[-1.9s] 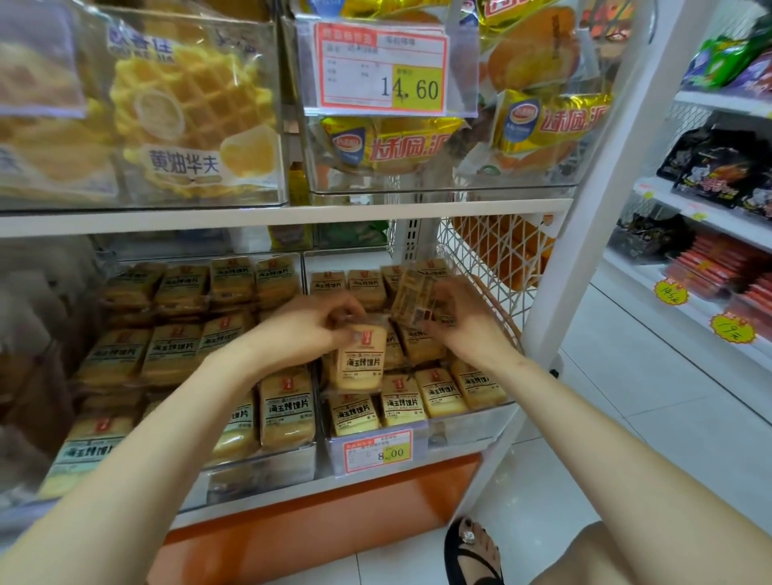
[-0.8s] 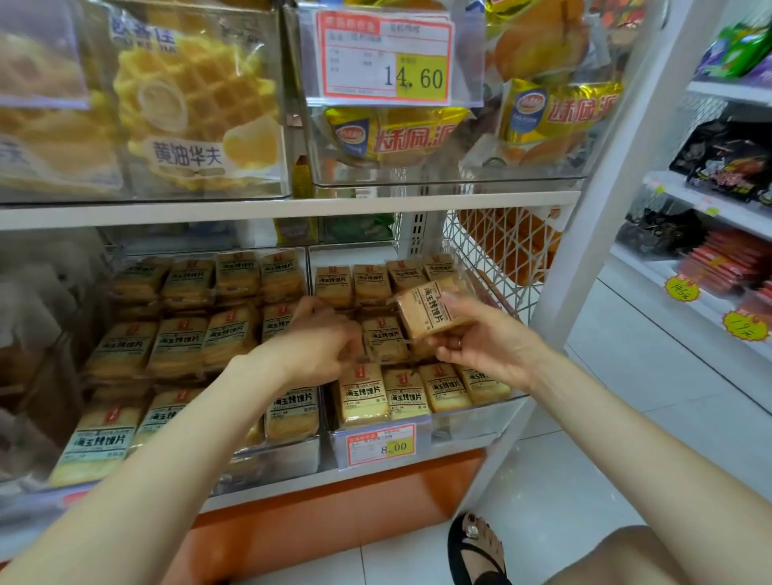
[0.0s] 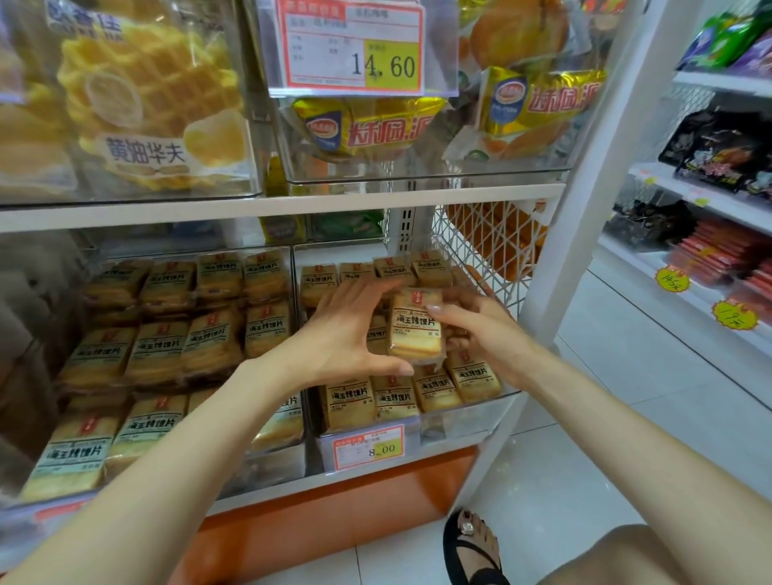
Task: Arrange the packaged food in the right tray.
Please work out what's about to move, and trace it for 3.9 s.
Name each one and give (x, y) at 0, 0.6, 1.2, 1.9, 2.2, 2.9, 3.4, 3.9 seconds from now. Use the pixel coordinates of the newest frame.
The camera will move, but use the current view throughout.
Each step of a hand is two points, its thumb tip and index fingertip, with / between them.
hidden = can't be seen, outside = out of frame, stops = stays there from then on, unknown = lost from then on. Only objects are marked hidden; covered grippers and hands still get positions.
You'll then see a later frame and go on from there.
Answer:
wrapped toasted bun slice pack: (417, 324) (394, 382) stops
left hand: (417, 368)/(405, 276) (317, 316)/(316, 283) (321, 340)/(321, 313) (133, 351)/(134, 327) (163, 327)/(170, 320) (173, 310)/(172, 326) (103, 283)/(98, 264) (107, 233)/(126, 263)
right hand: (424, 307)/(423, 298) (389, 354)/(402, 342) (395, 400)/(383, 343) (247, 320)/(221, 320) (208, 282)/(215, 295) (192, 283)/(205, 304) (235, 212)/(233, 239) (249, 217)/(244, 236)

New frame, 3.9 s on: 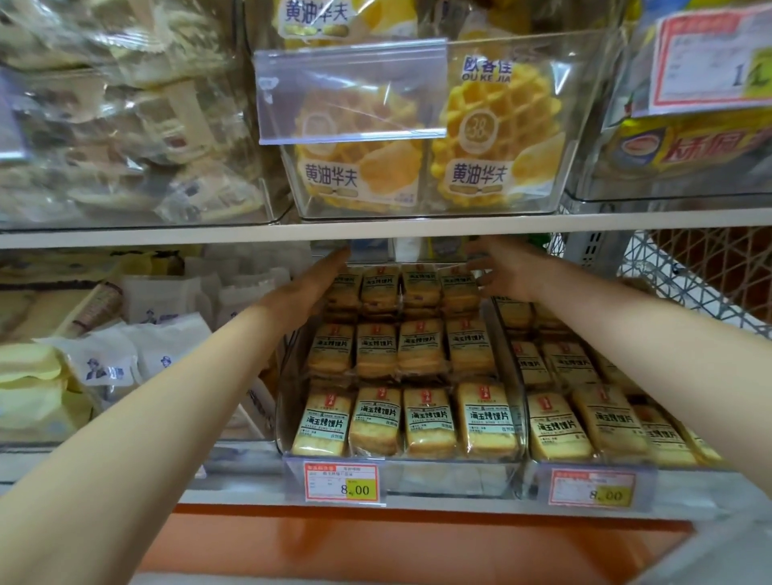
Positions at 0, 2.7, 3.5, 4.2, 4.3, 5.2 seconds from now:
left hand: (356, 243)/(352, 268) (400, 294)/(400, 324) (375, 304)/(378, 366) (375, 325)/(377, 367) (376, 326)/(378, 364) (364, 332)/(353, 388)
right hand: (465, 234)/(456, 251) (416, 290)/(422, 318) (414, 297)/(419, 356) (409, 328)/(426, 379) (405, 331)/(425, 369) (398, 349)/(402, 371)

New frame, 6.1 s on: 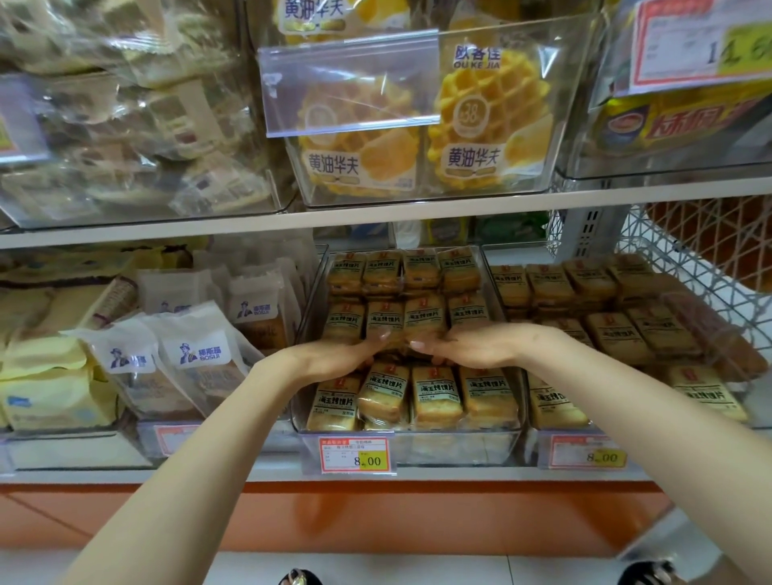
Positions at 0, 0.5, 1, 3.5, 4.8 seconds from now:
right hand: (406, 342)/(415, 352) (406, 320)/(421, 367) (405, 326)/(423, 369) (428, 406)/(443, 429) (415, 409)/(435, 430)

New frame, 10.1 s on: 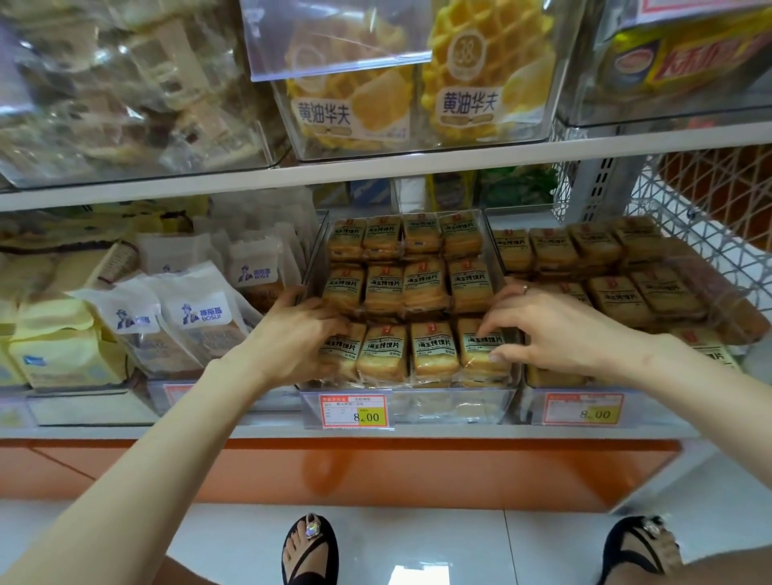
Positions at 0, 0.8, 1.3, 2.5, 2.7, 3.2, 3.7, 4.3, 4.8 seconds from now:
left hand: (321, 395)/(338, 346) (344, 392)/(338, 350) (366, 374)/(363, 327) (422, 348)/(419, 327) (445, 369)/(450, 354) (452, 307)/(442, 264) (518, 245)/(517, 224) (569, 266)/(571, 265) (577, 271)/(577, 292)
right hand: (483, 354)/(471, 332) (401, 360)/(392, 336) (420, 343)/(394, 331) (472, 361)/(463, 326) (473, 355)/(462, 329) (554, 279)/(543, 278) (677, 301)/(649, 290) (614, 261)/(587, 264) (622, 258)/(601, 268)

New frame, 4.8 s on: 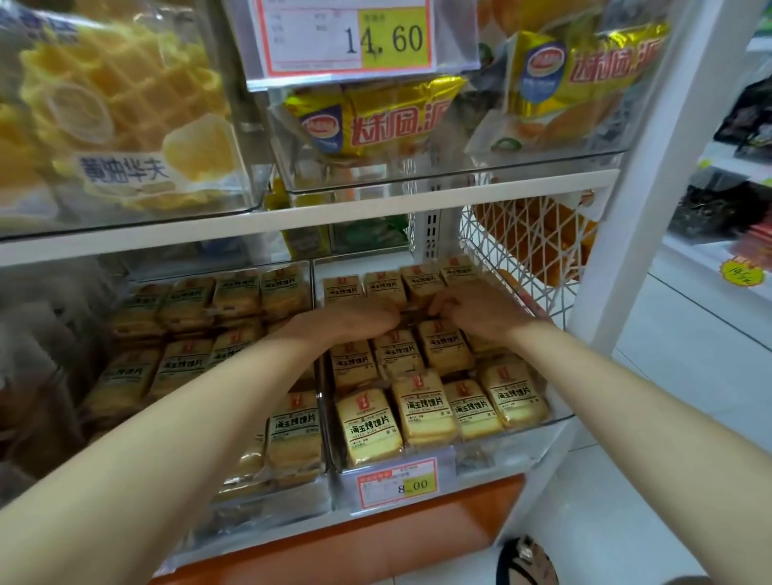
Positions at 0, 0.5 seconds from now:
right hand: (440, 302)/(427, 312) (438, 298)/(444, 313)

